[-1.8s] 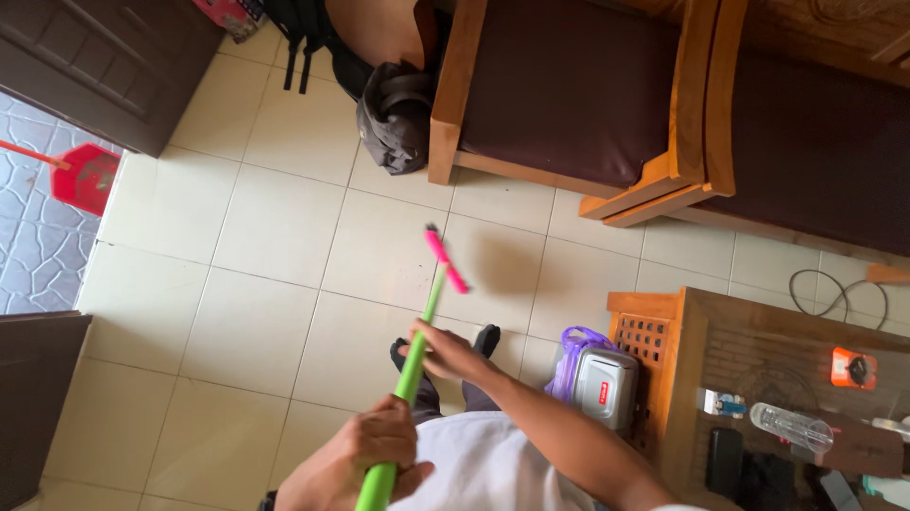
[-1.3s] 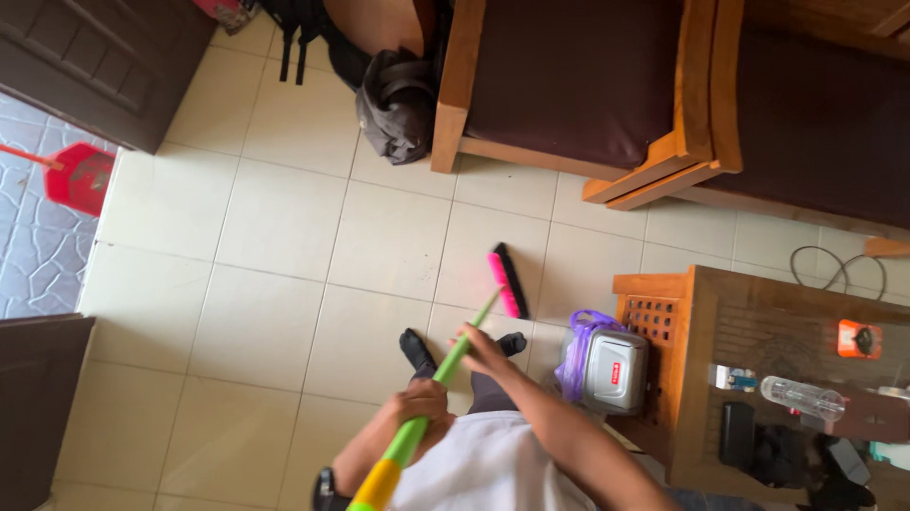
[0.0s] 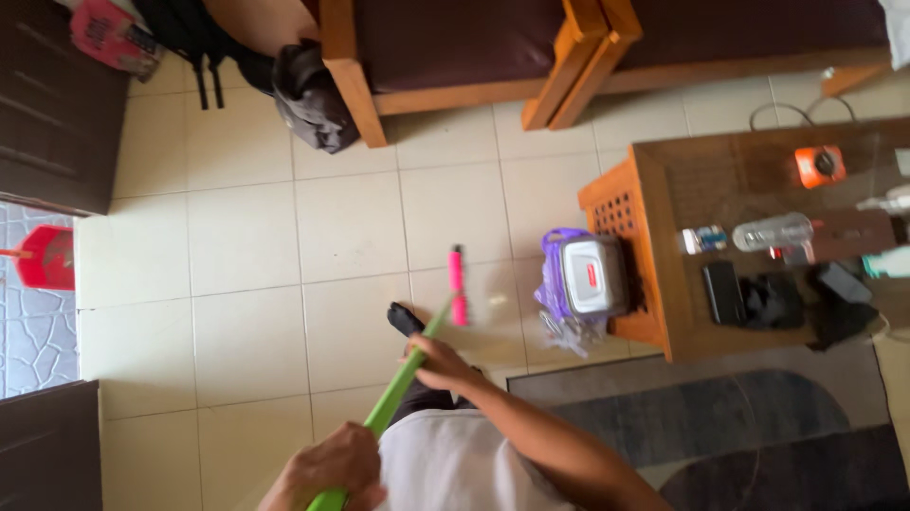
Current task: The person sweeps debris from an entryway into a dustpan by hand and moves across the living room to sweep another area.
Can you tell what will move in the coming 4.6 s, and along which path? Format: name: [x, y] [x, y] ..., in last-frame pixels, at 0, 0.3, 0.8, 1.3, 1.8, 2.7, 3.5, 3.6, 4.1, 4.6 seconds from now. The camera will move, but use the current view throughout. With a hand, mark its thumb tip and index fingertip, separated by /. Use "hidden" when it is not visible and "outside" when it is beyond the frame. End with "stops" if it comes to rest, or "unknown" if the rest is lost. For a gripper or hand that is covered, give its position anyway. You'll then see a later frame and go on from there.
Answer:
green-handled broom with pink head: [402, 380] [448, 427] [452, 499] outside outside outside outside outside outside outside
left hand: [385, 476]/[363, 481] [474, 506]/outside outside outside outside outside outside outside outside outside
right hand: [400, 360]/[412, 357] [433, 385]/[443, 382] [455, 437]/[460, 433] outside/[440, 507] outside outside outside outside outside outside

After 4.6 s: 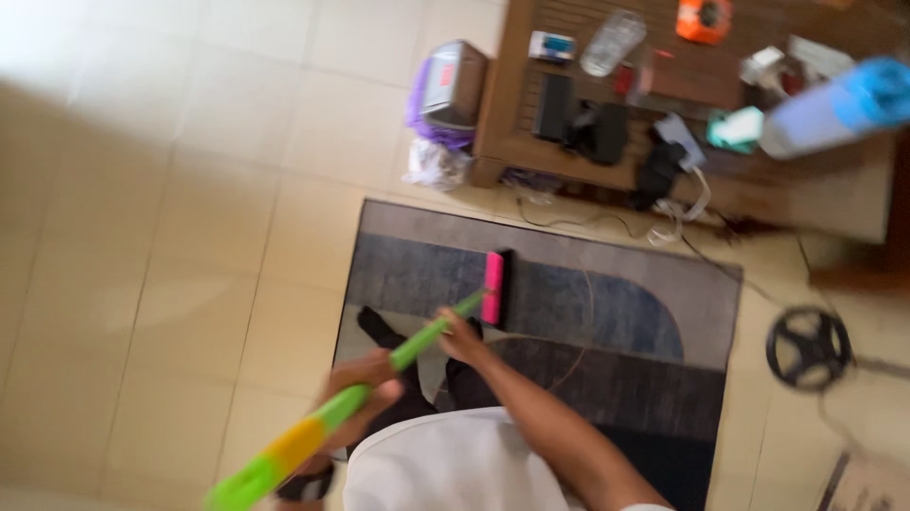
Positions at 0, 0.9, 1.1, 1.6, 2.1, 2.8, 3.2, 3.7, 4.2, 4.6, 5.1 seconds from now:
green-handled broom with pink head: [412, 348] [516, 474] outside outside outside outside outside outside outside outside outside
left hand: [402, 389]/[378, 394] outside outside outside outside outside outside outside outside outside outside
right hand: [426, 324]/[434, 321] [509, 418]/[519, 419] [440, 444]/[447, 440] [641, 481]/[647, 478] [550, 497]/[554, 489] [648, 502]/[650, 493] outside outside outside outside outside

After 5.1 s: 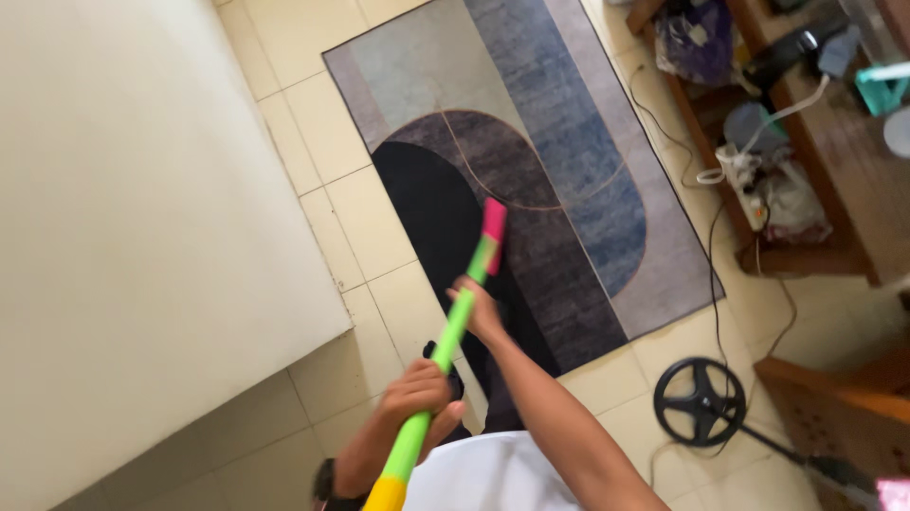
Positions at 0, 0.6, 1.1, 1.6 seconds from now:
green-handled broom with pink head: [451, 338] [515, 436] [498, 427] outside
left hand: [463, 405]/[433, 419] [509, 471]/[494, 469] outside outside
right hand: [448, 293]/[456, 292] [528, 406]/[536, 413] [480, 389]/[490, 388] [566, 454]/[572, 463]

